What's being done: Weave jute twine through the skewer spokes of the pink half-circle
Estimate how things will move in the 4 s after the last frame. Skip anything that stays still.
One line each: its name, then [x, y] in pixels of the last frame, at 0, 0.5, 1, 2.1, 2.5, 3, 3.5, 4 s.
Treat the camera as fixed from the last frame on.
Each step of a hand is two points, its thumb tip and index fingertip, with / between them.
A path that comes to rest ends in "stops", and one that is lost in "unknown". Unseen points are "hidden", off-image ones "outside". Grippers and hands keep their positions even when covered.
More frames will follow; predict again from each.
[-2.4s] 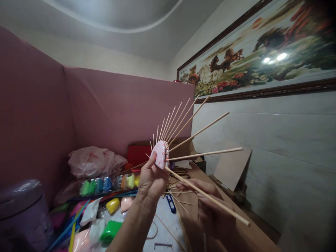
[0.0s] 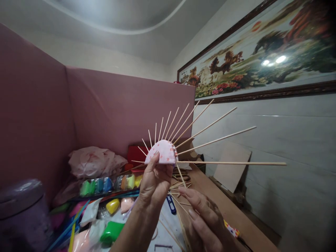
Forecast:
pink half-circle with skewer spokes: [162, 153] [164, 154] [166, 159] [169, 163] stops
loose wooden skewer: [191, 200] [198, 203] [203, 197] [221, 183] [221, 176] [233, 180] [224, 174] [225, 174]
left hand: [159, 154]/[160, 147] [162, 157]/[164, 152] [165, 160]/[169, 158] [168, 162]/[173, 162] stops
right hand: [192, 220]/[185, 216] [204, 229]/[200, 220] [205, 213]/[206, 205] [231, 186]/[229, 184] [231, 177]/[227, 176] [253, 179]/[248, 181] [236, 176]/[232, 176] [245, 175]/[240, 177]

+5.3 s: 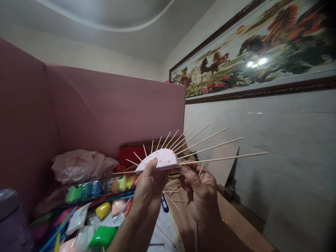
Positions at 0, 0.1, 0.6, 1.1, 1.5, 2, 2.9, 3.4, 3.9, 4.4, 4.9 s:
pink half-circle with skewer spokes: [158, 160] [158, 160] [158, 160] [151, 156] [152, 157] [154, 158] [178, 134] [197, 138] [170, 155] [150, 158] [149, 160]
loose wooden skewer: [196, 183] [192, 191] [186, 204] [181, 196] [178, 192] [175, 195] [191, 162] [193, 173] [185, 182] [186, 185] [209, 182]
left hand: [158, 161]/[162, 158] [158, 161]/[161, 158] [158, 161]/[161, 157] [153, 158]/[153, 155] [156, 157]/[155, 156] [159, 158]/[158, 157] [158, 155]/[149, 153] [178, 161]/[177, 155] [162, 158]/[165, 156] [155, 155]/[153, 154] [153, 157]/[155, 157]
right hand: [184, 167]/[184, 166] [183, 167]/[182, 167] [175, 176]/[175, 176] unknown

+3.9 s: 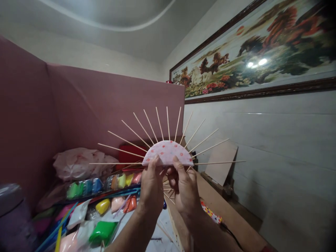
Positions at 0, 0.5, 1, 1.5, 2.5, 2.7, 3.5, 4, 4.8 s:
pink half-circle with skewer spokes: [167, 153] [149, 156] [148, 158] [148, 159] [145, 158] [145, 158] [145, 159] [147, 160] [148, 160]
loose wooden skewer: [181, 178] [182, 181] [203, 177] [198, 190] [189, 194] [188, 192] [194, 180] [197, 173] [197, 169]
left hand: [160, 156]/[163, 154] [154, 153]/[151, 152] [152, 155]/[154, 155] [153, 155]/[155, 154] [150, 157]/[153, 156] stops
right hand: [175, 157]/[173, 166] [182, 170]/[177, 185] [232, 184]/[206, 177] [202, 197]/[192, 188] [182, 202]/[180, 187] [182, 202]/[181, 185] unknown

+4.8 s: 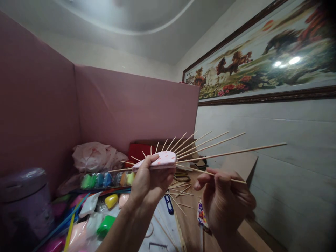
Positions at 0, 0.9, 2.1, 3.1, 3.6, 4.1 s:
pink half-circle with skewer spokes: [159, 160] [165, 160] [163, 158] [160, 157] [156, 154] [144, 153]
loose wooden skewer: [215, 175] [210, 169] [200, 171] [198, 169] [199, 169] [185, 177]
left hand: [160, 157]/[165, 154] [162, 158]/[168, 154] [163, 156]/[171, 154] [160, 155]/[166, 154] [156, 152]/[160, 148] [149, 148]/[151, 148]
right hand: [217, 170]/[212, 174] [219, 156]/[211, 174] [214, 162]/[208, 182] [212, 158]/[206, 175] [212, 155]/[207, 174] [185, 171]/[187, 179]

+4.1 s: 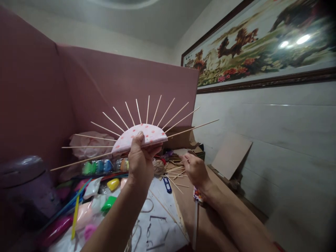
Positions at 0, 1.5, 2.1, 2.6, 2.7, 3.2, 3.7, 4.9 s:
pink half-circle with skewer spokes: [140, 138] [185, 155] [192, 153] [199, 156] [200, 158] [202, 161] [202, 162] [189, 156]
left hand: [144, 133]/[146, 133] [188, 157]/[186, 153] [186, 158]/[189, 160] [196, 169]/[198, 173] [198, 170]/[200, 171] [201, 175]/[207, 171] [200, 173]/[206, 169] [178, 157]/[183, 160]
right hand: [181, 156]/[183, 162] [201, 159]/[196, 160] [209, 157]/[202, 160] [212, 157]/[205, 159] [212, 158]/[205, 159] [211, 159]/[204, 157] [209, 159]/[202, 155] [199, 166]/[200, 171]

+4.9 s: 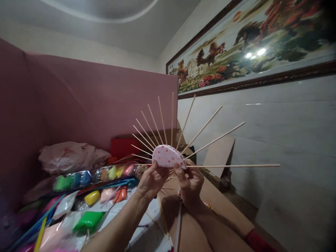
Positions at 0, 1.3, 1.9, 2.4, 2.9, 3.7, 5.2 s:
pink half-circle with skewer spokes: [168, 157] [159, 163] [157, 163] [161, 158] [164, 157] [166, 157] [172, 154]
left hand: [158, 159]/[163, 161] [159, 161]/[163, 153] [155, 160]/[160, 151] [154, 156]/[157, 152] [156, 155]/[159, 160] [158, 156]/[165, 167] [157, 155]/[160, 162]
right hand: [176, 165]/[177, 170] [169, 181]/[167, 170] [167, 180]/[166, 172] [169, 173]/[168, 172] [181, 160]/[177, 175] [182, 160]/[178, 172] [180, 158]/[178, 166]

